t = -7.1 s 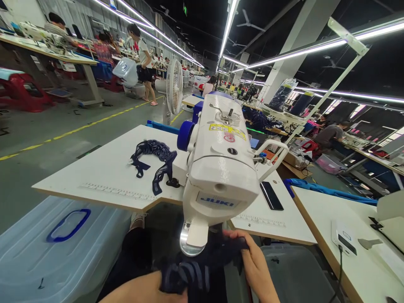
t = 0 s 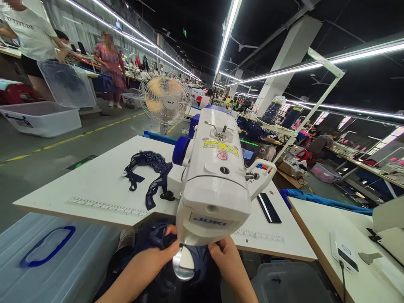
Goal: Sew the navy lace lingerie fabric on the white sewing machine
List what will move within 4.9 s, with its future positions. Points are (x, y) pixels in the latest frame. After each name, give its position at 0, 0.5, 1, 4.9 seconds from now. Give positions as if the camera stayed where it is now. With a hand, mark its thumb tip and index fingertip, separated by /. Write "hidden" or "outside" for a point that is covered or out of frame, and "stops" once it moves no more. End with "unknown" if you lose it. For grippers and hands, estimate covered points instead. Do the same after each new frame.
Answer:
navy lace lingerie garment: (186, 271) (186, 270) (183, 269) (185, 260)
right hand: (210, 243)/(208, 238) (209, 244)/(207, 238) (206, 242)/(205, 238) (215, 216)/(212, 217)

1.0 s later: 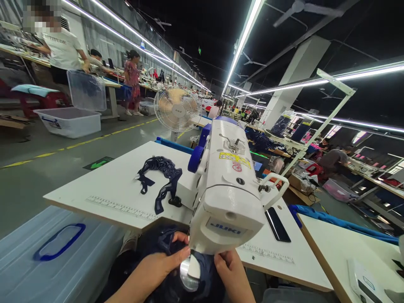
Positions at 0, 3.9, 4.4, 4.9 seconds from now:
navy lace lingerie garment: (189, 278) (193, 268) (172, 247) (180, 252)
left hand: (189, 246)/(190, 249) (191, 245)/(193, 248) (192, 255)/(191, 254) (192, 252)/(192, 254)
right hand: (213, 252)/(212, 248) (223, 226)/(220, 227) unknown

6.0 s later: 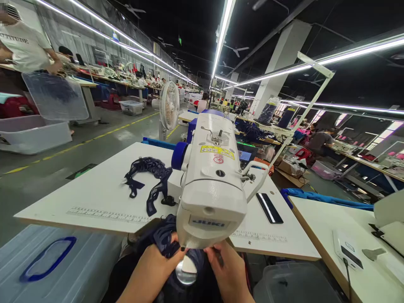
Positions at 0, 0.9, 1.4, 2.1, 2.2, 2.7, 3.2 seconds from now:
left hand: (185, 244)/(183, 249) (187, 243)/(185, 240) (183, 241)/(180, 247) (181, 240)/(181, 244) stops
right hand: (210, 247)/(205, 248) (197, 245)/(200, 227) (210, 247)/(208, 244) (210, 246)/(209, 242) (210, 247)/(209, 242) (210, 247)/(209, 243) (208, 245)/(206, 239)

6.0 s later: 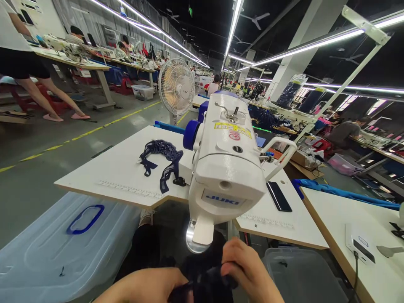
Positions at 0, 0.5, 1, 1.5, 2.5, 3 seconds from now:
navy lace lingerie garment: (203, 279) (197, 273) (197, 253) (197, 246) (198, 241) (196, 237)
right hand: (216, 269)/(214, 275) (208, 283)/(209, 276) (210, 231)/(211, 231) (210, 227)/(211, 225) (211, 222)/(207, 214) unknown

